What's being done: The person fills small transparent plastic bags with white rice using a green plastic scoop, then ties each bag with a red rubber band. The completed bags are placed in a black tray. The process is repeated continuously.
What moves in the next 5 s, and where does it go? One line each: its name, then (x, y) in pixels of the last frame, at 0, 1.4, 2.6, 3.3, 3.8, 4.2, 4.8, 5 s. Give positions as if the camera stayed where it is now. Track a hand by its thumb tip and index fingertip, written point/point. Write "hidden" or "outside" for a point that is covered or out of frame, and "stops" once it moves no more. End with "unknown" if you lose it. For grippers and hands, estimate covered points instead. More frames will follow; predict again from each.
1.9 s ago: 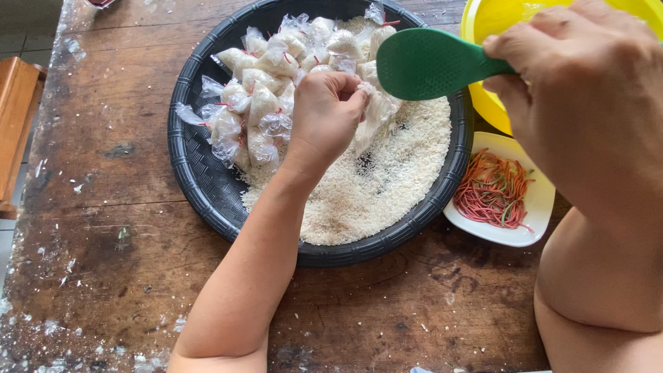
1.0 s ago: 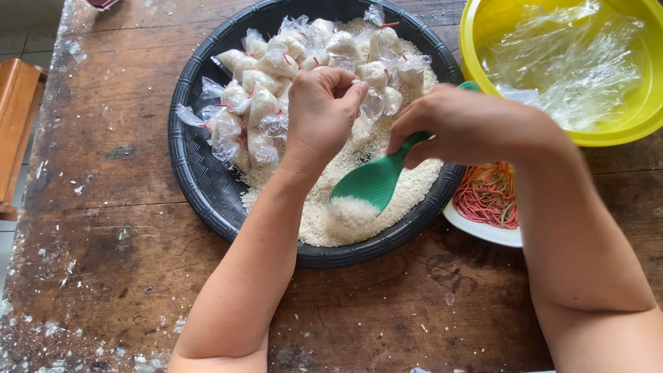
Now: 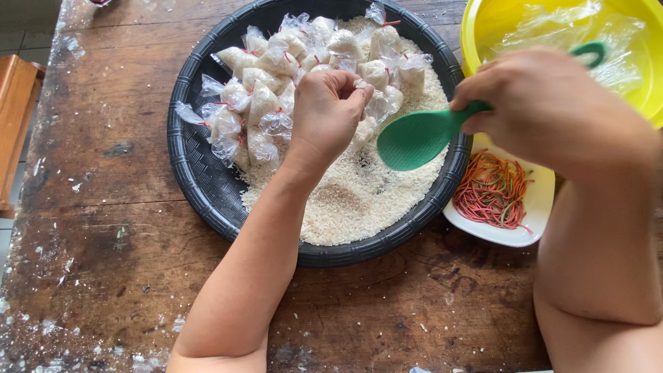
green plastic scoop: (460, 117) (430, 120) stops
small clear plastic bag: (370, 114) (377, 114) (388, 122) (394, 92) (399, 93) (395, 86) (401, 89) (402, 85)
left hand: (370, 86)/(369, 99) (378, 92)/(378, 101) (407, 136)/(403, 122) (394, 85)/(395, 79) (386, 73)/(390, 71) (384, 70)/(385, 70) (383, 70)/(385, 77) (377, 65)/(381, 77)
right hand: (466, 125)/(459, 112) (401, 133)/(395, 109) (398, 105)/(401, 93) (380, 121)/(382, 41) (403, 69)/(400, 46) (394, 82)/(398, 44) (397, 71)/(400, 40) (390, 81)/(415, 19)

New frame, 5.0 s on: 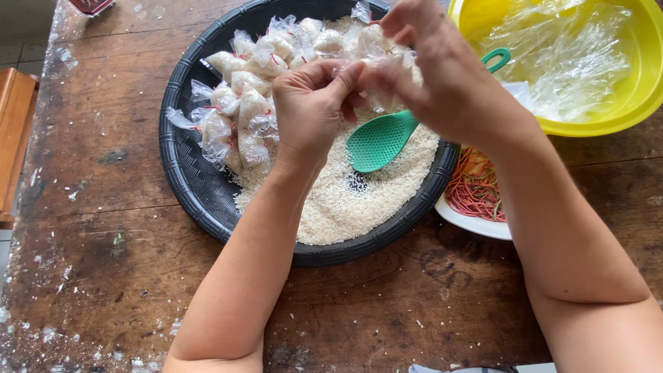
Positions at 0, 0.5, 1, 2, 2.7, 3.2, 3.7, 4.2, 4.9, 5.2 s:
small clear plastic bag: (383, 83) (387, 96) (393, 108) (415, 79) (383, 97) (382, 112) (373, 101) (369, 72) (389, 85) (367, 80)
red rubber band: hidden hidden hidden hidden (368, 79) (378, 85) (381, 73) (367, 72) (387, 64) (370, 65)
left hand: (358, 64)/(363, 76) (372, 75)/(374, 72) (383, 82)/(392, 78) (470, 182)/(470, 190) (368, 82)/(369, 76) (378, 98)/(380, 89) (376, 86)/(374, 79) (351, 68)/(353, 67) (368, 79)/(367, 72) (358, 67)/(359, 65)
right hand: (371, 79)/(391, 17) (392, 75)/(384, 60) (386, 98)/(386, 95) (408, 58)/(419, 61) (376, 86)/(384, 78) (379, 83)/(382, 81) (385, 85)/(381, 78) (384, 75)/(387, 81) (399, 62)/(397, 56) (375, 63)/(379, 64)

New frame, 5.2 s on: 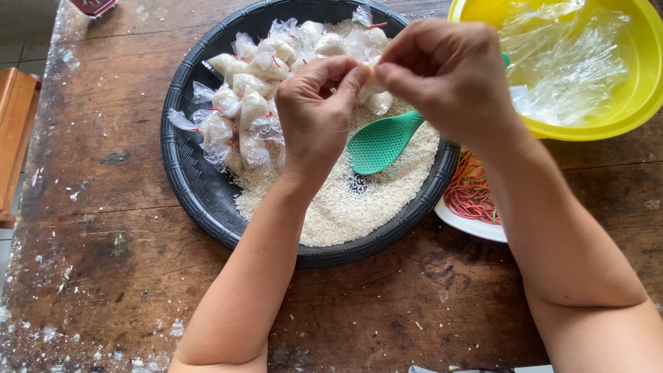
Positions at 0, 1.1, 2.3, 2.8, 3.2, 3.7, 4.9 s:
small clear plastic bag: (369, 83) (378, 100) (372, 101) (366, 105) (372, 104) (374, 101) (360, 104)
red rubber band: (372, 68) (376, 78) (373, 70) (376, 73) (375, 75) (373, 70) (365, 90)
left hand: (360, 70)/(361, 68) (374, 83)/(372, 77) (368, 75)/(354, 67) (370, 79)/(373, 70) (376, 84)/(371, 74) (367, 76)/(373, 71) (362, 77)/(362, 66)
right hand: (377, 67)/(381, 68) (381, 76)/(394, 64) (381, 73)/(379, 62) (374, 82)/(382, 45) (380, 77)/(404, 26) (378, 78)/(381, 63) (369, 91)/(373, 82)

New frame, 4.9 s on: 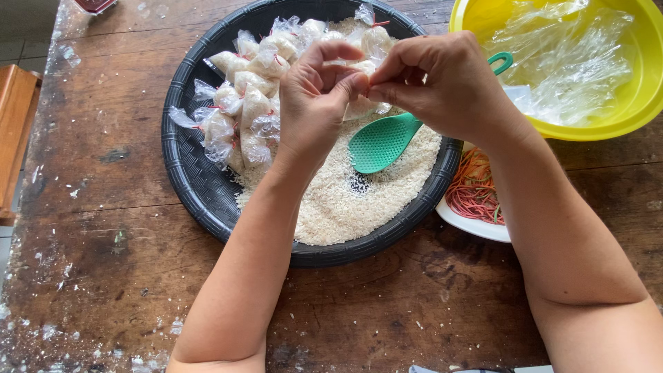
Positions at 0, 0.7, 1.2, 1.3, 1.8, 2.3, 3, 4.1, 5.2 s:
small clear plastic bag: (363, 103) (366, 101) (365, 97) (356, 93) (379, 98) (355, 47) (348, 41) stops
red rubber band: (368, 88) (368, 70) (361, 76) (350, 73) (375, 88) hidden hidden hidden hidden
small clear plastic bag: hidden hidden hidden hidden hidden hidden hidden (397, 86) (383, 102)
left hand: (365, 75)/(365, 64) (361, 70)/(366, 63) (350, 66)/(357, 64) (340, 63)/(347, 62) (366, 78)/(372, 74) (341, 59)/(334, 40) (360, 68)/(359, 56) (383, 80)/(385, 70) (385, 87)/(381, 98)
right hand: (371, 89)/(376, 81) (370, 76)/(385, 68) (364, 82)/(373, 76) (369, 84)/(376, 84) (368, 118)/(379, 69) (399, 46)/(409, 10) (507, 95)/(513, 51) (406, 71)/(393, 50) (381, 90)/(391, 89)

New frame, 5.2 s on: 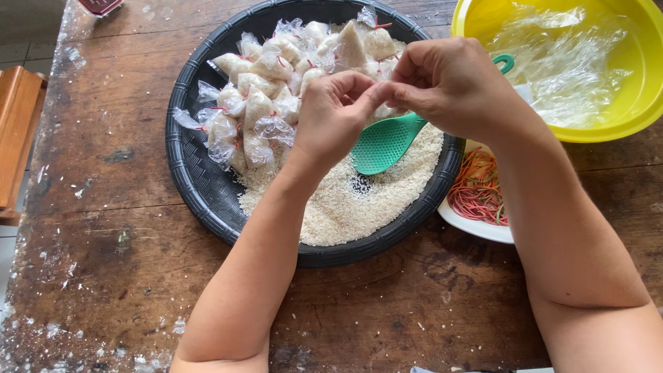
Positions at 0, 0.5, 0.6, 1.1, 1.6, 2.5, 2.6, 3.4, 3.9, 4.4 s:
green plastic scoop: (416, 121) (416, 121) (416, 121) (416, 121) (418, 120) (465, 98) (484, 88) (474, 87) (378, 156) (462, 107)
small clear plastic bag: (385, 104) (370, 107) (373, 108) (370, 116) (345, 76) (359, 89) (360, 97) (367, 109) (362, 100) (369, 105)
left hand: (387, 88)/(383, 99) (373, 80)/(374, 92) (376, 80)/(377, 92) (377, 86)/(375, 102) (336, 50)/(336, 71) (352, 70)/(348, 90) (357, 81)/(354, 100) (355, 96)/(351, 117) (351, 87)/(345, 104) (353, 95)/(353, 113)
right hand: (383, 91)/(393, 90) (386, 93)/(381, 92) (387, 100)/(379, 95) (378, 104)/(373, 86) (423, 138)/(420, 128) (473, 117)/(464, 93) (493, 109)/(487, 84) (477, 107)/(478, 80) (383, 163)/(378, 160) (469, 128)/(450, 103)

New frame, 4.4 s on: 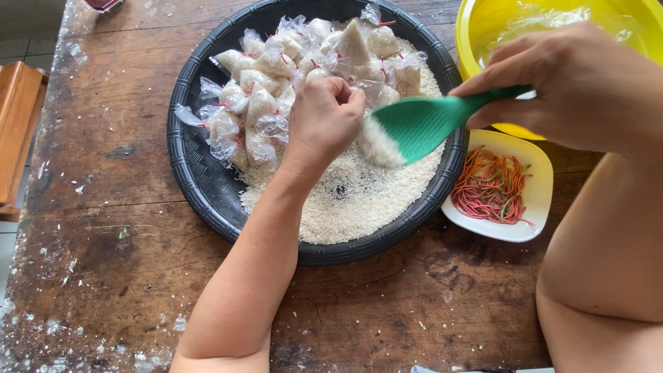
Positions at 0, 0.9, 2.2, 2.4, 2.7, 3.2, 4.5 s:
green plastic scoop: (466, 106) (490, 76) (489, 62) (473, 53) (480, 84) (409, 124) (409, 124)
small clear plastic bag: (372, 104) (367, 106) (375, 115) (379, 115) (372, 108) (375, 114) (390, 107)
left hand: (356, 93)/(356, 111) (354, 87)/(350, 109) (358, 96)/(357, 116) (360, 95)/(358, 118) (353, 89)/(352, 113) (367, 89)/(374, 111) (401, 128)/(397, 118)
right hand: (472, 127)/(454, 101) (515, 63)/(517, 74) (491, 87)/(492, 56) (478, 73)/(483, 50) (473, 95)/(473, 80) (386, 116)/(384, 105) (394, 77)/(402, 49)

